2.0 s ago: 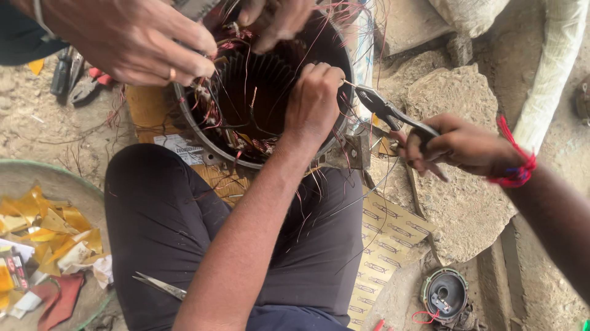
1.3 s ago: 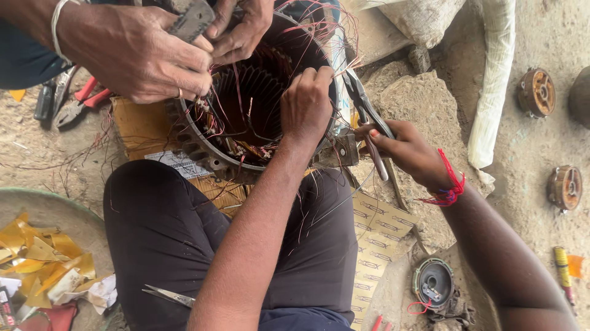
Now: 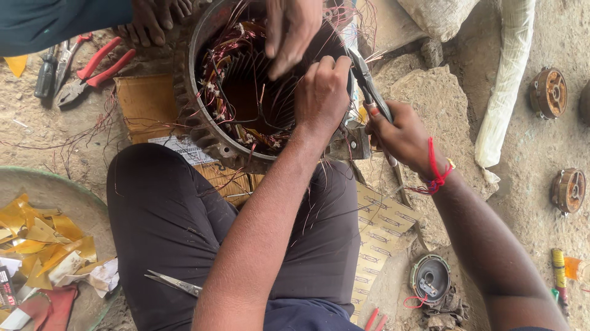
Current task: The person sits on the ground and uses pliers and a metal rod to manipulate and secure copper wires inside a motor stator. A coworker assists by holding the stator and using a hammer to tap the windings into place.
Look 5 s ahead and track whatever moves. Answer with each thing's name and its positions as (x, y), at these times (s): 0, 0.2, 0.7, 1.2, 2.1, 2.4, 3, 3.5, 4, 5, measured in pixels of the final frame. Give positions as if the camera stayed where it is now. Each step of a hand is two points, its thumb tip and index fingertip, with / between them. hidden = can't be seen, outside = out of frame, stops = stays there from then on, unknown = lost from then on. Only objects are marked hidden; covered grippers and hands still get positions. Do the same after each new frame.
steel pliers with worn red handle: (371, 90) (369, 88) (364, 86) (377, 106) (377, 98) (381, 97) hidden hidden hidden (422, 90)
copper wire offcut: hidden hidden hidden hidden hidden (416, 48) (48, 214) hidden hidden hidden
left hand: (337, 69)/(342, 68) (335, 72)/(341, 68) (335, 69)/(339, 68) (394, 64)/(386, 54) (393, 68)/(398, 60) (426, 67)/(419, 57) (48, 201)/(43, 201) (130, 112)/(124, 108) (117, 115)/(108, 99) (354, 81)/(355, 64)
right hand: (370, 109)/(369, 123) (370, 108)/(372, 120) (369, 109)/(373, 122) (381, 120)/(374, 119) (387, 115)/(392, 118) (388, 130)/(397, 118) (429, 181)/(415, 180) (424, 220)/(412, 226) (426, 223)/(411, 227) (448, 103)/(443, 90)

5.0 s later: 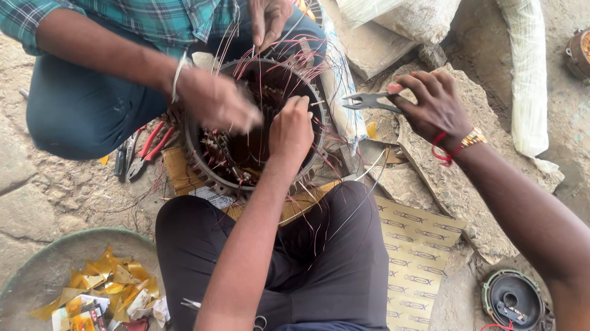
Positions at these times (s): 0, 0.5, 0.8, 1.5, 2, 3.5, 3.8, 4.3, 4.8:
steel pliers with worn red handle: (376, 101) (351, 92) (351, 90) (349, 90) (355, 105) (349, 103) (358, 113) (352, 98) (351, 103)
left hand: (311, 113)/(307, 100) (303, 107)/(307, 105) stops
right hand: (404, 104)/(393, 96) (373, 79)/(365, 78) (372, 78)/(370, 78) (376, 77)/(376, 76) (387, 103)/(386, 107) (383, 96)/(379, 96) (396, 124)/(394, 129) (392, 95)/(374, 90) (387, 106)/(378, 106)

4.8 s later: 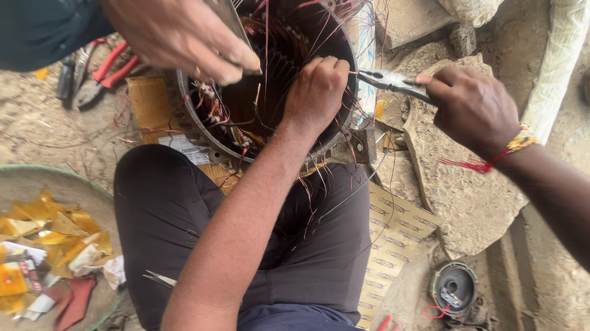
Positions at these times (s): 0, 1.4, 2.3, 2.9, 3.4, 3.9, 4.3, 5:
steel pliers with worn red handle: (398, 85) (370, 269) stops
left hand: (337, 73)/(338, 77) (343, 91)/(340, 88) (337, 89)/(331, 89) (335, 88)/(327, 83) (333, 88)/(329, 81) (343, 91)/(336, 85) (349, 131)/(340, 93) unknown
right hand: (438, 99)/(425, 95) (397, 97)/(396, 87) (355, 84)/(352, 77) (355, 87)/(352, 74) (343, 85)/(345, 86) (413, 178)/(417, 172) (383, 256)/(386, 249) outside

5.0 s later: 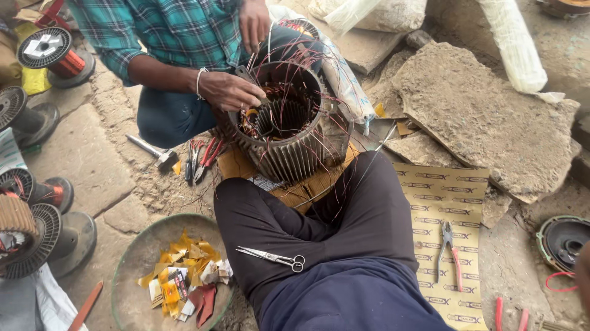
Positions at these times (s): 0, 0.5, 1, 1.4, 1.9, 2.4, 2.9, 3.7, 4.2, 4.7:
left hand: (201, 239)/(181, 203) (142, 255)/(109, 218) (125, 163)/(92, 127) (253, 172)/(247, 154) (299, 145)/(297, 130) (301, 147)/(300, 138) (309, 172)/(303, 165) (244, 112)/(248, 114) (287, 154)/(290, 149) (304, 167)/(302, 158)
right hand: (566, 64)/(570, 52) (576, 24)/(587, 4) (524, 48)/(537, 26) (464, 118)/(473, 102) (377, 195)/(380, 191) (365, 181)/(374, 182) (369, 192)/(371, 181) (372, 211)/(370, 193) (369, 200)/(369, 190) (367, 191)/(373, 186)

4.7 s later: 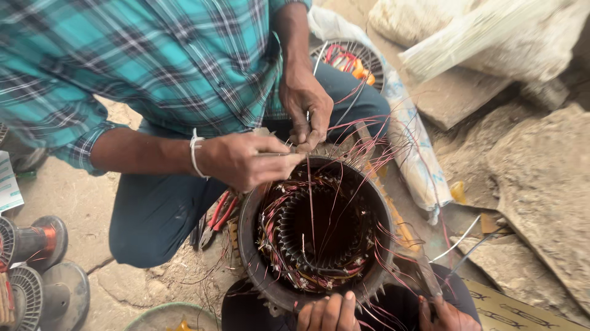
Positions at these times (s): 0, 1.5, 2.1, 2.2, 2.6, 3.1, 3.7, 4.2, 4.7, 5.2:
left hand: (347, 308)/(347, 292) (350, 305)/(352, 287) (349, 298)/(353, 284) (349, 297)/(353, 283) (350, 298)/(353, 284) (349, 296)/(352, 280) (353, 304)/(355, 291) outside outside (268, 323)/(269, 318)
right hand: (423, 299)/(433, 294) (427, 292)/(440, 304) (427, 292)/(440, 302) (427, 291)/(439, 301) (426, 291)/(439, 302) (425, 291)/(439, 304) (427, 287)/(439, 298) (421, 290)/(434, 298) (419, 294)/(432, 307) (422, 295)/(435, 311)

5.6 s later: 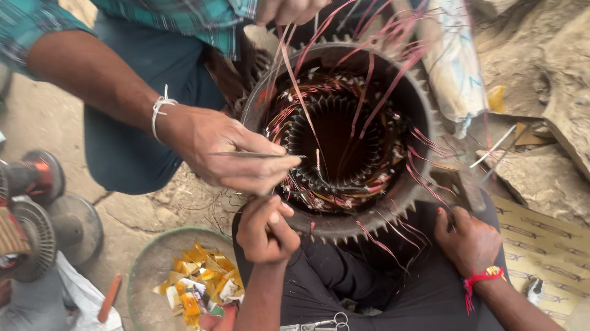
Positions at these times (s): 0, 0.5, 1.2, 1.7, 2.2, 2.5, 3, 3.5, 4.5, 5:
long thin dark wire: hidden hidden hidden hidden (331, 201) (338, 213) (343, 231) (315, 249) (139, 314) (185, 276)
left hand: (273, 209)/(275, 199) (280, 214)/(275, 206) (279, 191)/(278, 185) (282, 194)/(280, 187) (281, 196)/(283, 187) (280, 193)/(285, 183) (304, 258)/(294, 236) (272, 292)/(270, 283) outside outside
right hand: (442, 210)/(456, 224) (437, 226)/(453, 220) (451, 242)/(460, 252) (392, 287)/(396, 273) (370, 226)/(368, 213) (373, 230)/(372, 220) (380, 237)/(379, 223) (381, 236)/(380, 222) (377, 237)/(375, 223) (379, 240)/(376, 226)

